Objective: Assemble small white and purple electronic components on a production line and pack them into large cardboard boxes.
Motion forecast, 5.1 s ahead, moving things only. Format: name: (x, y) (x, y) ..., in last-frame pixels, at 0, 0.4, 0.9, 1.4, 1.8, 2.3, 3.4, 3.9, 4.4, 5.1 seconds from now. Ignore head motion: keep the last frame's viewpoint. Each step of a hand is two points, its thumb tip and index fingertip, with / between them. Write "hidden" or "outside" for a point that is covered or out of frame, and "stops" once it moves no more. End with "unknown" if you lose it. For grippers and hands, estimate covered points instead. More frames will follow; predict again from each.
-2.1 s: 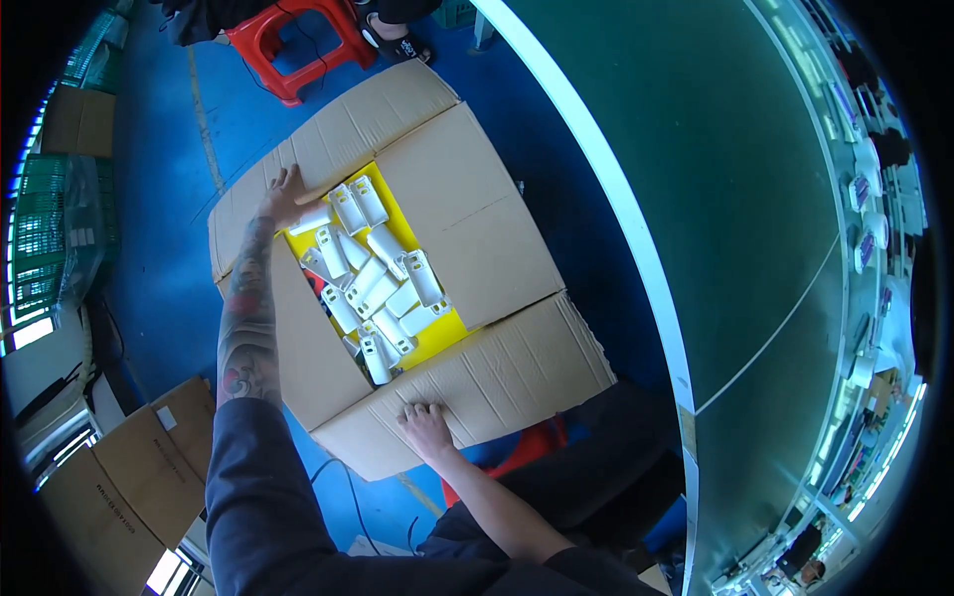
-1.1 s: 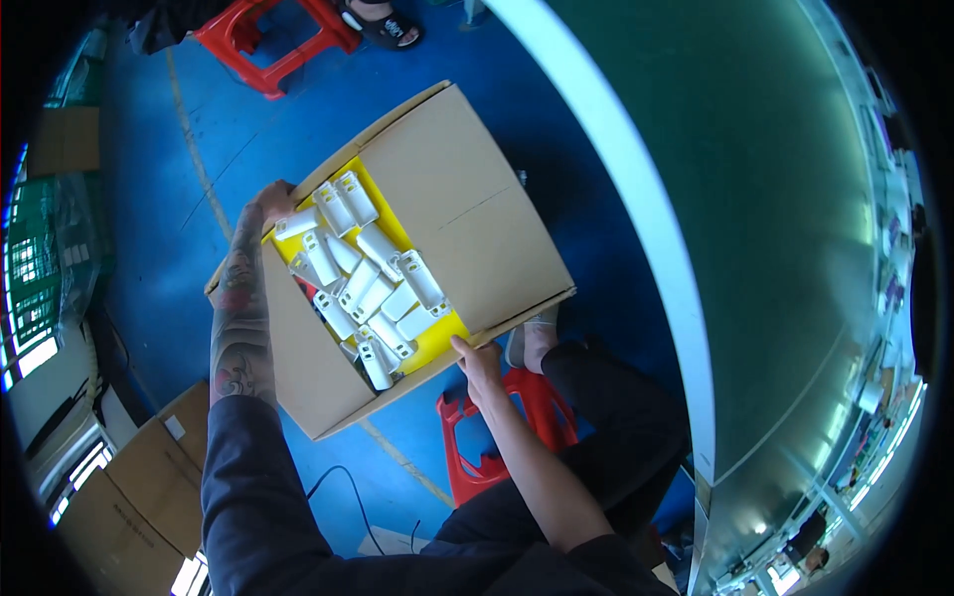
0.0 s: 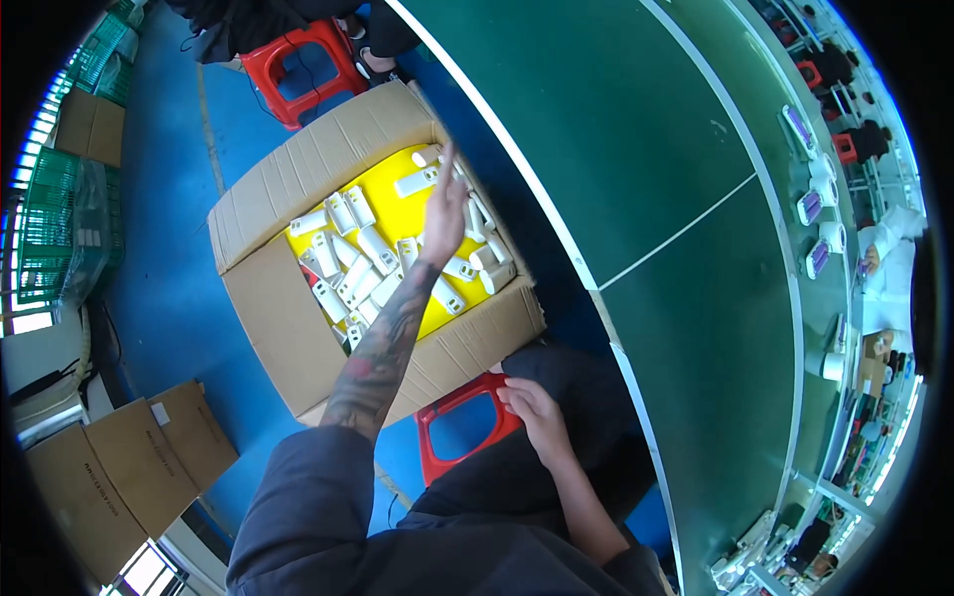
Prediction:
cardboard box of white covers: (380, 261) (383, 185) (610, 509) stops
white handheld fan: (835, 358) (835, 358) (835, 358) (835, 358) (835, 358) (833, 448) (822, 552) stops
white handheld fan: (823, 250) (823, 250) (823, 250) (823, 250) (823, 250) (823, 250) (823, 250) (823, 250) (816, 336) (814, 483)
white plastic handle cover: hidden hidden hidden hidden (760, 574) (795, 594) (804, 522) (804, 519) (810, 550) (810, 550)
left hand: (458, 183)/(450, 156) (512, 186)/(519, 175) (443, 231)/(454, 233) (498, 311)/(489, 321) (800, 387)/(810, 351) (816, 383)/(813, 355) (786, 444)/(801, 432) (769, 455)/(780, 441) (786, 330)/(801, 299) (794, 434)/(792, 425)
right hand: (509, 398)/(503, 384) (475, 440)/(473, 416) (672, 493)/(682, 462) (724, 544)/(736, 543) (732, 556)/(751, 551) (768, 508)/(770, 484) (760, 444)/(779, 441) (765, 444)/(781, 443) (779, 476)/(780, 463) (781, 511)/(782, 501)

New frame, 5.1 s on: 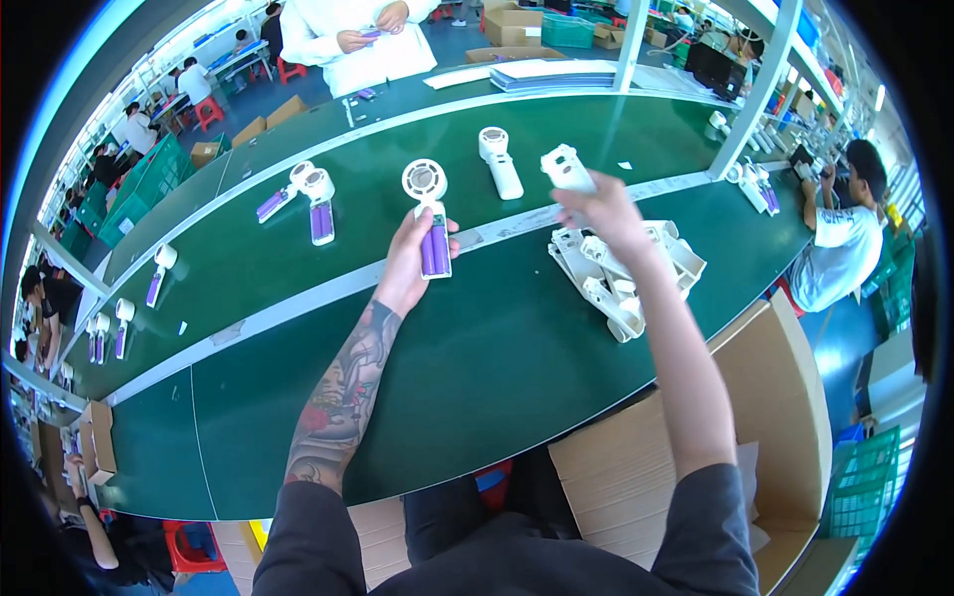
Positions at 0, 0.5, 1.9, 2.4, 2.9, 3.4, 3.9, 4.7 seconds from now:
white handheld fan: (429, 218) (447, 220) (472, 213) (506, 151) stops
white handheld fan: (320, 206) (320, 206) (320, 206) (388, 169) (425, 205) (410, 197) (422, 204) (418, 200)
white plastic handle cover: (569, 173) (466, 220) (479, 231) (512, 164) stops
white plastic handle cover: hidden hidden hidden (616, 216) (502, 223) (440, 209) (436, 229) (436, 218)
left hand: (440, 217)/(445, 208) (443, 216)/(455, 208) (435, 223)/(413, 201) (394, 196)/(369, 188) (428, 213)/(437, 210) (434, 214)/(445, 204) (454, 229)/(456, 212) (464, 228)/(458, 219)
right hand: (560, 199)/(559, 189) (480, 231)/(488, 210) (477, 250)/(467, 226) (595, 251)/(594, 219) (505, 210)/(493, 212) (467, 233)/(475, 204) (458, 251)/(462, 209) (459, 249)/(459, 220)

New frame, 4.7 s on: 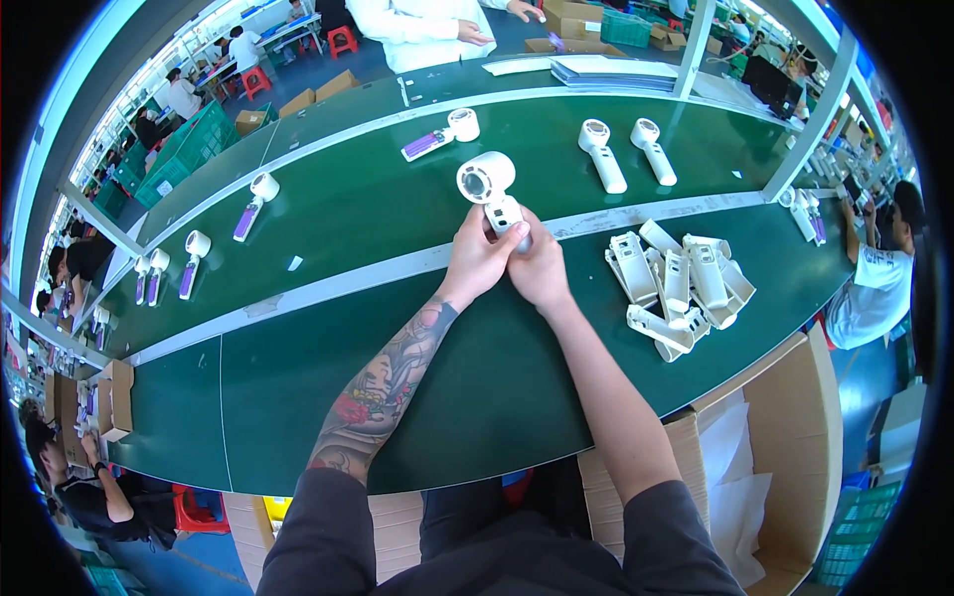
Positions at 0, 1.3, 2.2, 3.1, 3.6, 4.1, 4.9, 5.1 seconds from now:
white handheld fan: (498, 206) (556, 172) (669, 154) stops
white handheld fan: (441, 136) (477, 157) (469, 233) (474, 221) (481, 218) (480, 215) (487, 216) (479, 206)
white plastic handle cover: (508, 223) (561, 180) (675, 167) stops
white plastic handle cover: hidden hidden (667, 194) (475, 248) (487, 244) (489, 241) (503, 232) (495, 222)
left hand: (513, 225)/(506, 214) (476, 186)/(468, 187) (482, 218)/(494, 217) (485, 220)/(493, 205) (497, 226)/(499, 207) (486, 224)/(488, 204) (507, 249)/(499, 228) (499, 236)/(491, 225)
right hand: (504, 245)/(507, 216) (543, 203)/(533, 212) (689, 196)/(688, 182) (493, 260)/(497, 221) (496, 260)/(502, 218) (506, 259)/(506, 215) (502, 261)/(499, 219) (496, 252)/(498, 216)

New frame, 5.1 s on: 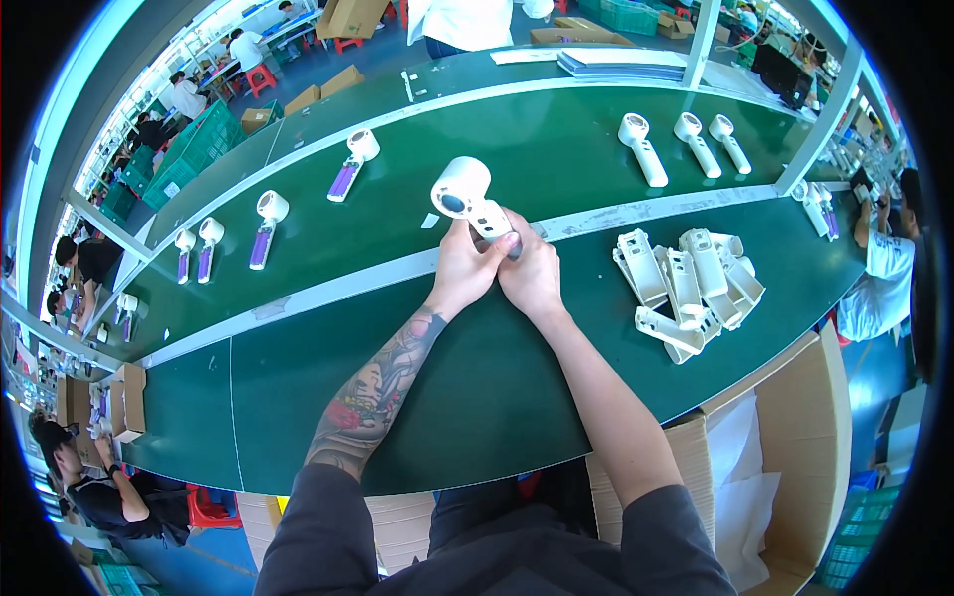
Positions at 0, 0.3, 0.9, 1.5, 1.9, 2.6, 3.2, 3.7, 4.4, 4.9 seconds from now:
white handheld fan: (477, 209) (534, 207) (608, 150) stops
white handheld fan: (352, 164) (352, 164) (383, 158) (505, 211) (494, 206) (507, 206) (542, 192) (645, 149) stops
white handheld fan: (267, 228) (267, 228) (267, 228) (267, 228) (267, 228) (267, 228) (267, 228) (353, 204) (433, 239) (435, 235)
white plastic handle cover: (493, 226) (544, 228) (617, 166) stops
white plastic handle cover: hidden hidden (652, 244) (550, 233) (515, 227) (517, 227) (544, 210) (650, 165) stops
white plastic handle cover: hidden hidden hidden (665, 331) (665, 331) (665, 331) (665, 331) (649, 308) (532, 286) (487, 245)
left hand: (506, 236)/(498, 224) (417, 205)/(405, 194) (385, 181)/(375, 177) (482, 211)/(495, 208) (483, 216)/(499, 207) (521, 240)/(511, 209) (336, 206)/(313, 195) (364, 207)/(370, 201) (464, 206)/(486, 200) (484, 220)/(498, 206)
right hand: (504, 253)/(505, 215) (533, 238)/(516, 233) (633, 251)/(640, 221) (553, 214)/(535, 208) (512, 245)/(521, 211) (517, 258)/(519, 209) (534, 224)/(530, 215) (652, 313)/(638, 292) (554, 294)/(546, 266) (505, 256)/(503, 213)

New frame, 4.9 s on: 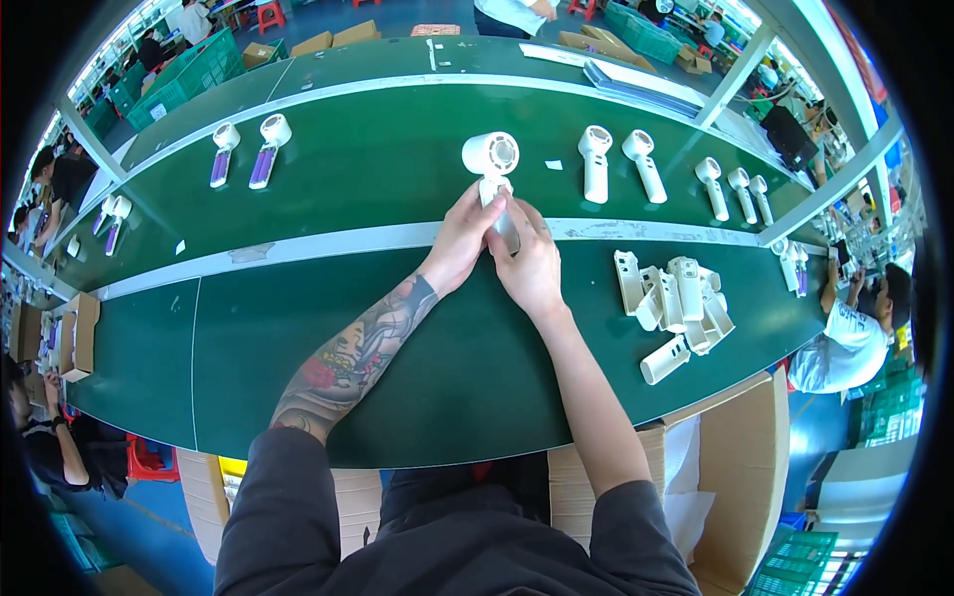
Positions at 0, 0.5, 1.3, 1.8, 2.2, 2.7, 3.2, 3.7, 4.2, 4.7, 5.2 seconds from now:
white handheld fan: (495, 188) (516, 181) (627, 151) stops
white handheld fan: (270, 150) (270, 150) (298, 138) (439, 138) (552, 186) (585, 164) (600, 171) (490, 130) (521, 120) stops
white handheld fan: (222, 153) (222, 153) (222, 153) (222, 153) (222, 153) (222, 153) (222, 153) (222, 153) (304, 119) (427, 139) (487, 184)
white plastic handle cover: (504, 218) (512, 206) (603, 168) stops
white plastic handle cover: hidden (688, 282) (688, 282) (683, 269) (559, 224) (517, 213) (520, 209) (446, 162) (475, 159) stops
white plastic handle cover: (665, 359) (665, 359) (665, 359) (665, 359) (665, 359) (665, 359) (665, 359) (657, 344) (641, 386) (529, 266) (489, 217)
left hand: (488, 195)/(503, 186) (516, 216)/(517, 197) (302, 160)/(277, 150) (415, 156)/(425, 151) (474, 188)/(491, 191) (492, 197)/(507, 188) (512, 227)/(504, 189) (433, 159)/(419, 147) (302, 145)/(282, 143) (398, 143)/(417, 144) (461, 194)/(479, 185)
right hand: (499, 236)/(508, 194) (496, 240)/(511, 196) (612, 221)/(607, 199) (661, 264)/(672, 241) (548, 224)/(542, 205) (504, 232)/(515, 189) (499, 243)/(512, 195) (635, 331)/(642, 310) (626, 418)/(632, 389) (542, 260)/(522, 239) (486, 224)/(499, 193)

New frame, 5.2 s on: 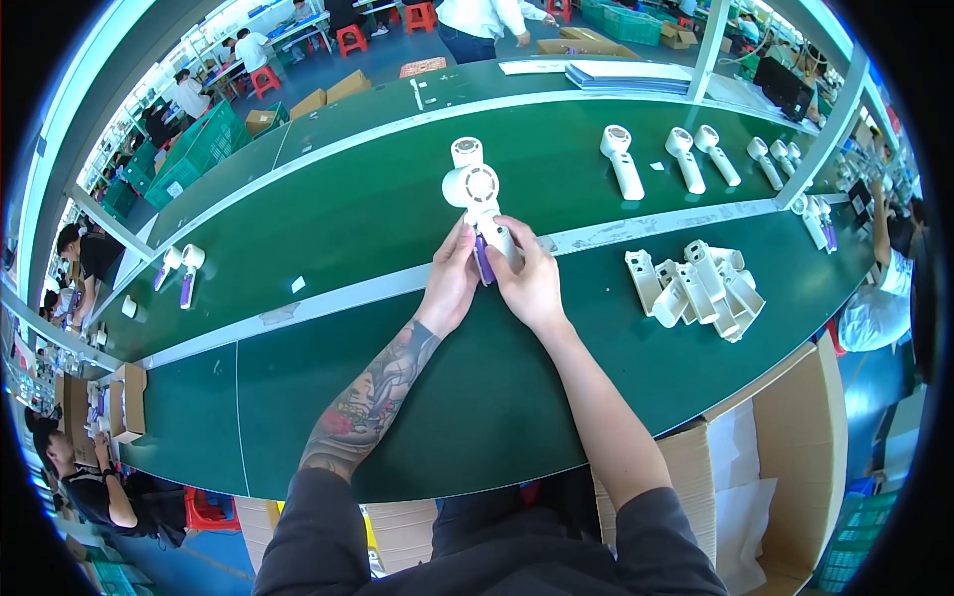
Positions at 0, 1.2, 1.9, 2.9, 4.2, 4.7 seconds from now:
white handheld fan: (479, 221) (415, 203) (452, 183) stops
white handheld fan: (189, 276) (189, 276) (211, 257) (470, 257) (509, 239) (499, 218)
white plastic handle cover: (501, 244) (430, 222) (464, 199) stops
white plastic handle cover: hidden hidden (545, 321) (528, 266) (504, 257) (493, 236)
left hand: (465, 230)/(481, 217) (436, 211)/(423, 204) (227, 276)/(207, 277) (453, 228)/(468, 225) (503, 253)/(498, 223) (505, 255)/(490, 223)
right hand: (494, 255)/(501, 221) (579, 284)/(573, 245) (584, 324)/(580, 302) (526, 269)/(525, 250) (502, 274)/(504, 227) (505, 273)/(502, 229)

